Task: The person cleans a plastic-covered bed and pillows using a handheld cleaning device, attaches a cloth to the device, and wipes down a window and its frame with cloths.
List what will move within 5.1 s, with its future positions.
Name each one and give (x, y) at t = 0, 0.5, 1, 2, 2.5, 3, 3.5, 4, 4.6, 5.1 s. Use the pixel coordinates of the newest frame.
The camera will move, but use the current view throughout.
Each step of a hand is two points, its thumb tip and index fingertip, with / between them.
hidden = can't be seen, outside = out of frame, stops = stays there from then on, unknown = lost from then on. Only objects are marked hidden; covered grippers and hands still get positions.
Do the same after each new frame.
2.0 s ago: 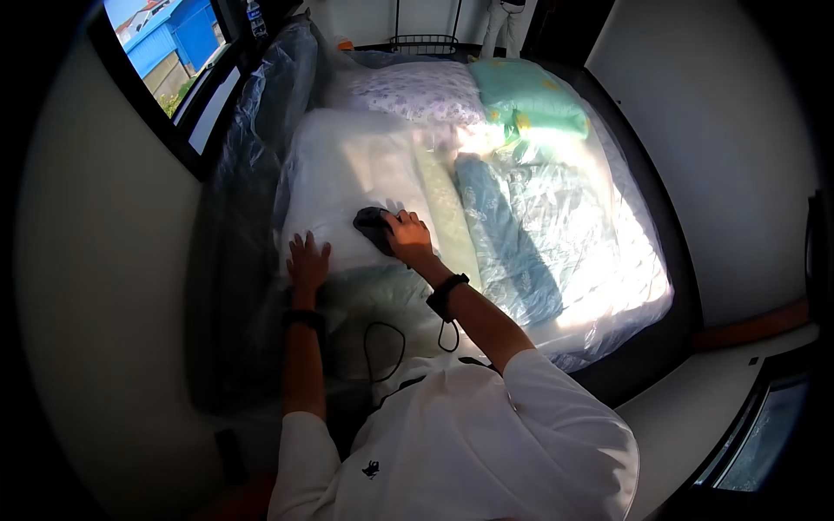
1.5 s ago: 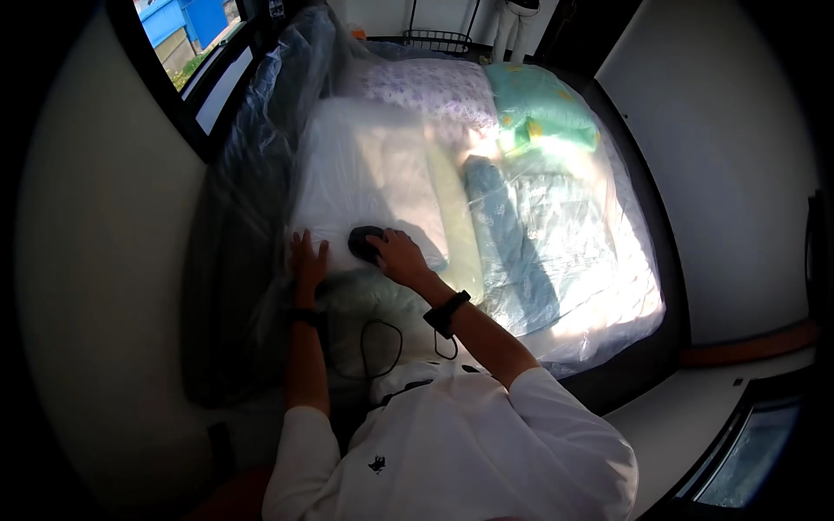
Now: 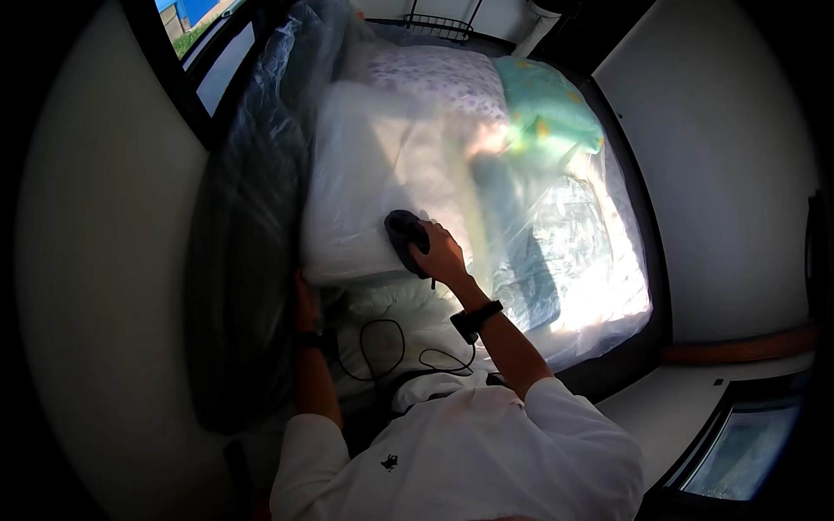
grey and blue cleaning cloth: (405, 238) (357, 239) (399, 274) (442, 227) (419, 248) (493, 245) (534, 288) (527, 276) (603, 252) (555, 245)
left hand: (315, 280)/(303, 261) (302, 277)/(293, 264) (338, 260)/(335, 244) (364, 240)/(350, 225) (408, 251)/(411, 220) (402, 254)/(406, 225) (486, 284)/(490, 271) (519, 304)/(514, 284) (527, 293)/(516, 277) (551, 266)/(541, 248)
right hand: (424, 236)/(436, 218) (351, 265)/(355, 227) (419, 280)/(408, 260) (450, 239)/(455, 216) (423, 257)/(420, 232) (501, 255)/(500, 236) (533, 288)/(535, 277) (532, 278)/(530, 266) (608, 255)/(612, 247) (559, 251)/(557, 241)

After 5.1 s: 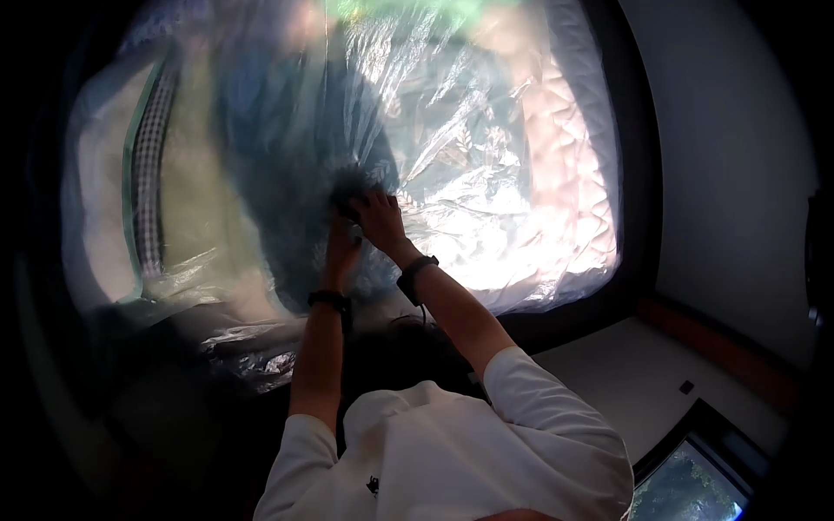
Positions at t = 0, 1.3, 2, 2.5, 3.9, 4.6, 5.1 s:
grey and blue cleaning cloth: (351, 199) (452, 170) (420, 182) (381, 242) (264, 297) (161, 288) (231, 262)
left hand: (356, 230)/(336, 200) (344, 235)/(349, 207) (393, 226)/(402, 190) (375, 263)/(372, 228) (237, 260)/(248, 255) (166, 309)/(164, 297) (196, 295)/(199, 291)
right hand: (363, 209)/(356, 191) (465, 177)/(468, 150) (405, 209)/(422, 180) (377, 256)/(375, 232) (290, 309)/(267, 298) (167, 290)/(152, 267) (228, 263)/(231, 240)

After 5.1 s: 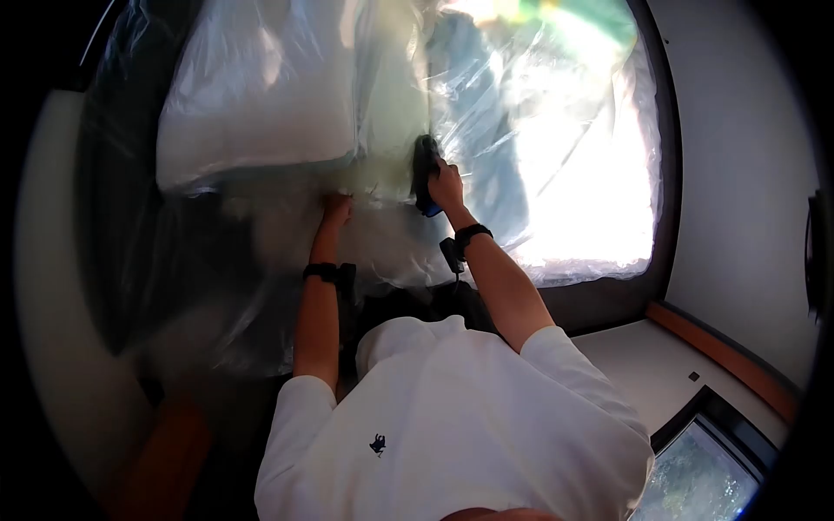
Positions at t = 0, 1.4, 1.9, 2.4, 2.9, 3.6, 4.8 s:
grey and blue cleaning cloth: (426, 173) (300, 133) (283, 187) (268, 192) (269, 192) (251, 205) (237, 153)
left hand: (353, 202)/(352, 201) (297, 171)/(307, 157) (275, 217)/(270, 199) (245, 198)/(251, 178) (254, 201)/(256, 182) (223, 198)/(206, 172) (230, 188)/(211, 161)
right hand: (427, 172)/(431, 154) (312, 153)/(301, 105) (281, 176)/(294, 131) (282, 185)/(291, 153) (244, 183)/(264, 161) (249, 189)/(268, 178) (235, 186)/(254, 138)

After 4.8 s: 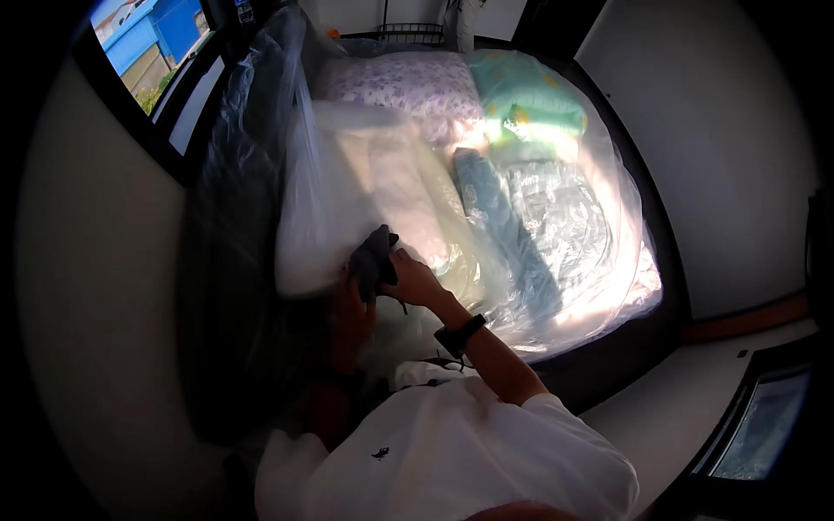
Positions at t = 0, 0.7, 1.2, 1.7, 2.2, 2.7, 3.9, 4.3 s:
grey and blue cleaning cloth: (373, 263) (360, 280) (354, 284) (343, 287) (460, 293) (538, 284) (575, 248) (626, 233)
left hand: (365, 291)/(350, 269) (356, 312)/(351, 298) (361, 307)/(346, 298) (351, 310)/(331, 297) (439, 296)/(410, 292) (524, 284)/(518, 271) (538, 283)/(525, 266) (544, 259)/(527, 247)
right hand: (376, 286)/(385, 253) (376, 274)/(377, 263) (380, 286)/(381, 277) (369, 286)/(363, 271) (489, 297)/(482, 285) (547, 289)/(548, 280) (592, 248)/(589, 242) (617, 230)/(621, 228)

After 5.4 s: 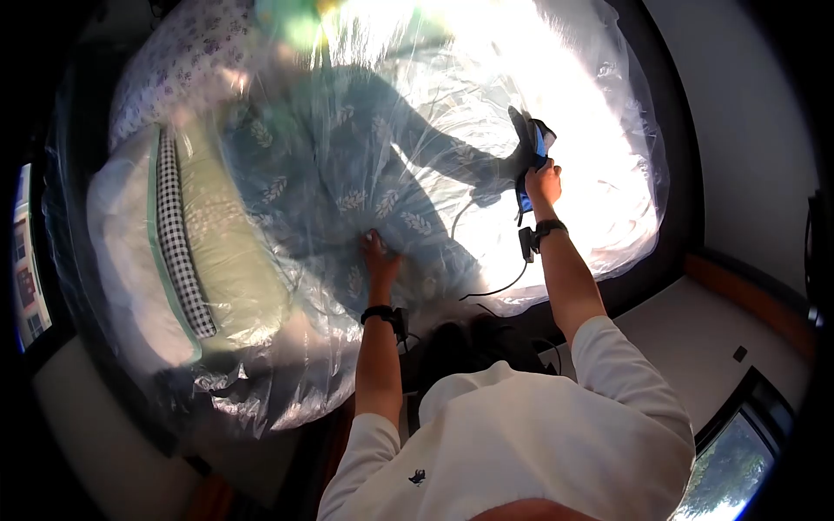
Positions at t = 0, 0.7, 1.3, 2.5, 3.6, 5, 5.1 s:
grey and blue cleaning cloth: (533, 156) (423, 299) (589, 357) outside outside outside outside
left hand: (403, 250)/(370, 227) (403, 293)/(394, 253) (582, 347)/(589, 330) outside outside outside outside
right hand: (532, 171)/(547, 166) (426, 309)/(418, 295) (576, 391)/(599, 370) outside outside outside outside

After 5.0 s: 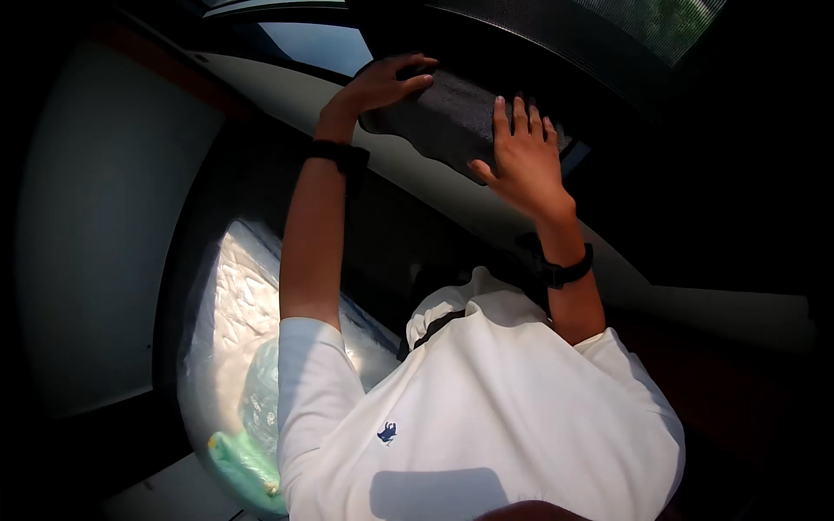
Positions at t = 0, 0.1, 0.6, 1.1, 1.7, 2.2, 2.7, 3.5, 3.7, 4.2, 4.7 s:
grey and blue cleaning cloth: (456, 117) (447, 124) (491, 134) (543, 173) (502, 128) (488, 97) (352, 73) outside outside outside outside
left hand: (433, 81)/(430, 64) (431, 69)/(424, 56) (471, 118)/(467, 89) (563, 169)/(557, 132) (505, 88)/(506, 73) (491, 97)/(483, 68) (347, 55)/(356, 38) outside outside outside outside
right hand: (473, 152)/(495, 102) (467, 140)/(489, 96) (505, 113)/(524, 97) (577, 174)/(614, 137) (506, 158)/(535, 109) (487, 142)/(510, 83) (360, 101)/(368, 51) (319, 9)/outside (287, 3)/outside outside outside

